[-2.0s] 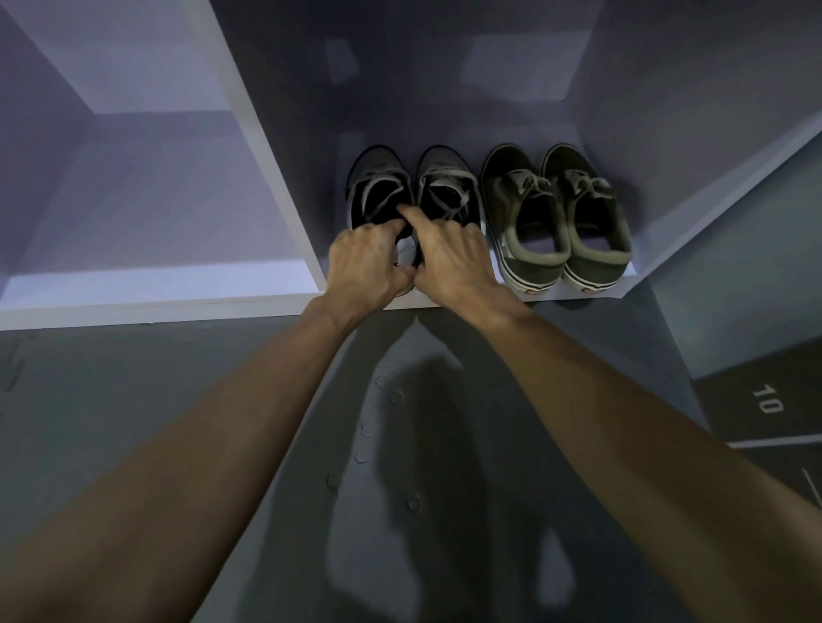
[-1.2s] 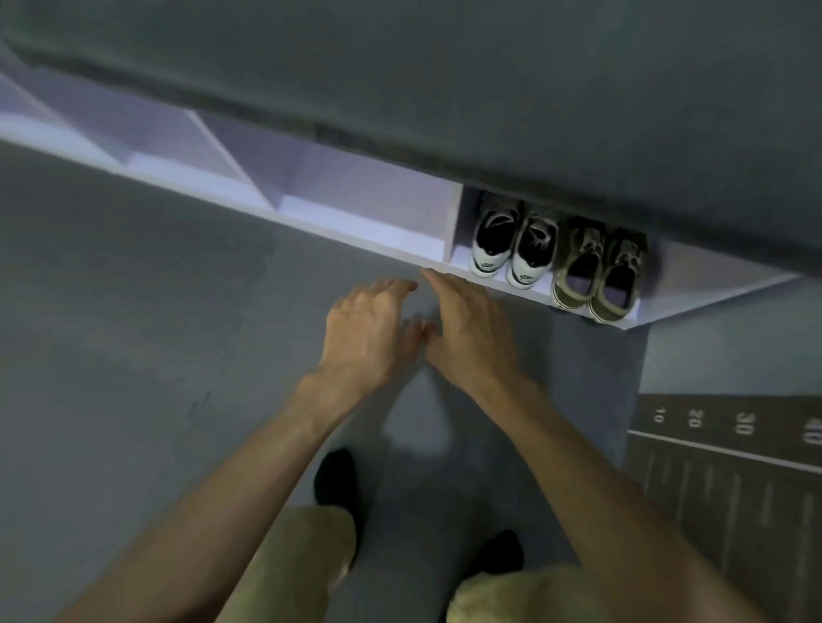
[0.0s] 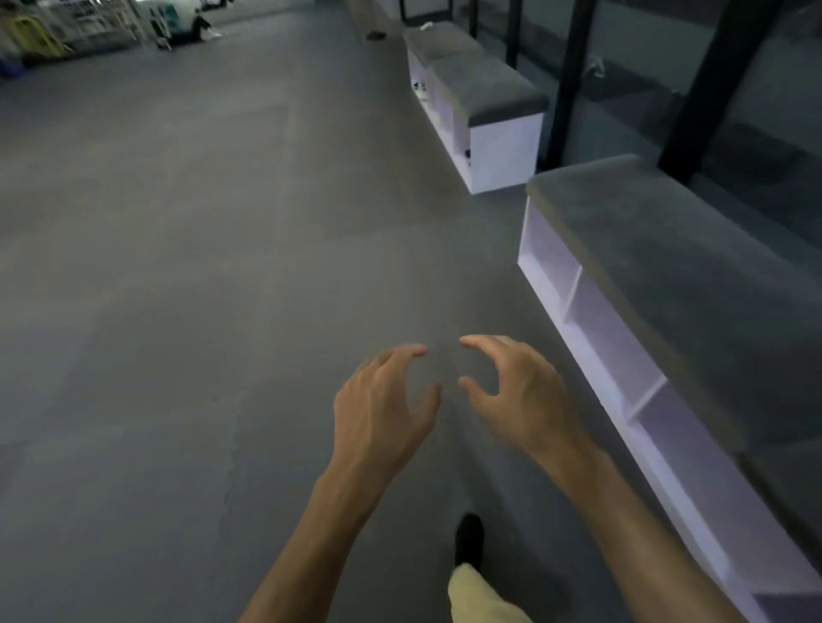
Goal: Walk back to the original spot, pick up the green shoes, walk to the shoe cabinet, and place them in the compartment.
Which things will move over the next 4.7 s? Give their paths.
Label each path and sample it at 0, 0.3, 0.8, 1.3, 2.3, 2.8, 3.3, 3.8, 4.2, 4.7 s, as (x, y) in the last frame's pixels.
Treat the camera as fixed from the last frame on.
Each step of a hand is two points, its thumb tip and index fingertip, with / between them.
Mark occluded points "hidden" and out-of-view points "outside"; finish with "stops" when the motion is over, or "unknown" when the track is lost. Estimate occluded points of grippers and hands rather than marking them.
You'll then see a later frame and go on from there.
left hand: (439, 383)/(424, 346) (383, 214)/(372, 194) (342, 110)/(335, 99) (357, 57)/(353, 51) (340, 14)/(337, 11) outside outside outside outside outside
right hand: (463, 380)/(464, 338) (398, 217)/(397, 194) (356, 118)/(353, 106) (363, 64)/(363, 55) (344, 18)/(345, 13) outside outside outside outside outside

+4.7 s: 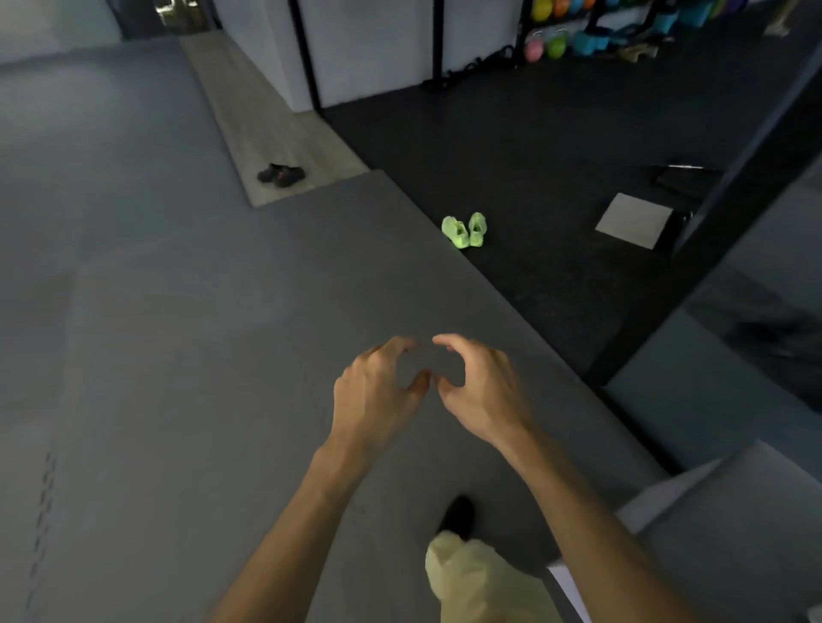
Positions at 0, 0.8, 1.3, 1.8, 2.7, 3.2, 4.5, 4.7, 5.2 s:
neon green sneaker (left shoe): (455, 231) (455, 231) (455, 231) (455, 231) (456, 229) (460, 205) (282, 157) (241, 205) (75, 366)
neon green sneaker (right shoe): (478, 229) (478, 229) (478, 229) (478, 229) (477, 226) (476, 203) (279, 126) (233, 164) (34, 331)
left hand: (430, 357)/(422, 330) (443, 132)/(441, 126) (467, 124)/(465, 121) (474, 183)/(471, 181) (466, 240)/(463, 240) (464, 209)/(463, 208) (321, 137)/(321, 139) (283, 178)/(283, 185) (129, 333)/(132, 333)
right hand: (433, 365)/(435, 324) (453, 136)/(457, 123) (473, 126)/(475, 118) (478, 184)/(478, 179) (469, 238)/(470, 232) (475, 209)/(467, 199) (320, 134)/(298, 135) (281, 174)/(255, 179) (123, 329)/(88, 357)

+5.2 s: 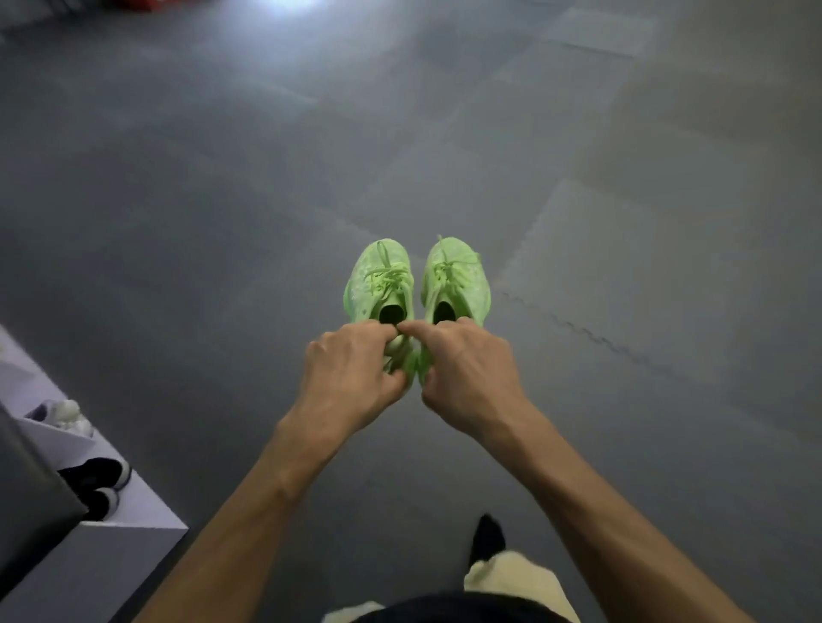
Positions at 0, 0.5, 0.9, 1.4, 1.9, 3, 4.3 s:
neon green sneaker (left shoe): (381, 293) (195, 141) (135, 58) (83, 10) outside outside outside
neon green sneaker (right shoe): (453, 292) (236, 115) (169, 41) (111, 0) outside outside outside
left hand: (405, 355)/(390, 351) (246, 180)/(237, 184) (179, 95)/(170, 101) (117, 39)/(106, 38) (26, 21)/(19, 19) outside outside
right hand: (423, 357)/(396, 310) (260, 179)/(225, 161) (193, 92)/(162, 78) (126, 35)/(99, 24) (35, 16)/(11, 10) outside outside

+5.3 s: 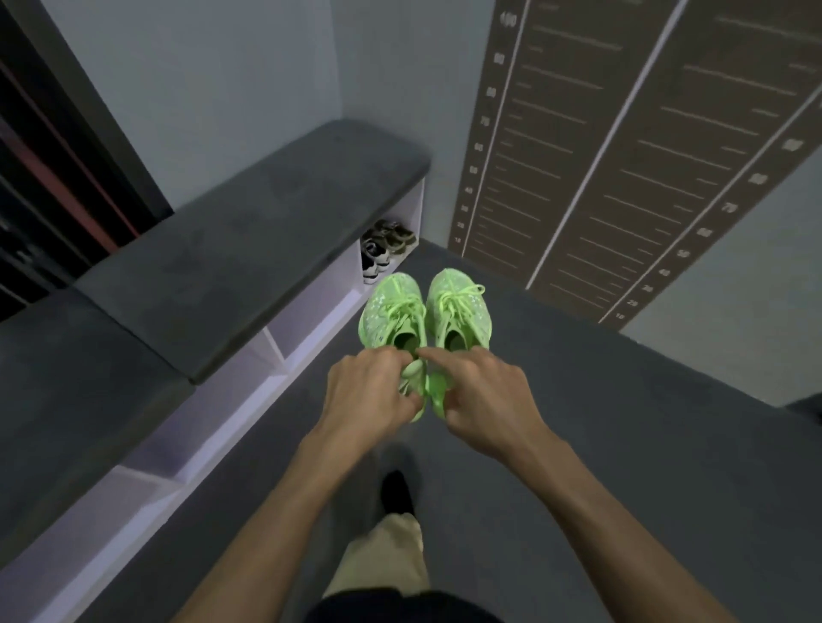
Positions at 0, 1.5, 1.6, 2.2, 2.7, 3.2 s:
neon green sneaker (left shoe): (394, 325) (353, 292) (347, 294) (329, 291) stops
neon green sneaker (right shoe): (459, 321) (367, 276) (361, 279) (342, 278) stops
left hand: (415, 393)/(404, 385) (373, 306)/(367, 305) (367, 307)/(360, 307) (348, 301)/(342, 300) stops
right hand: (456, 392)/(421, 342) (379, 300)/(363, 296) (373, 302)/(358, 298) (353, 296)/(340, 291) (356, 297)/(341, 288) (360, 301)/(347, 289)

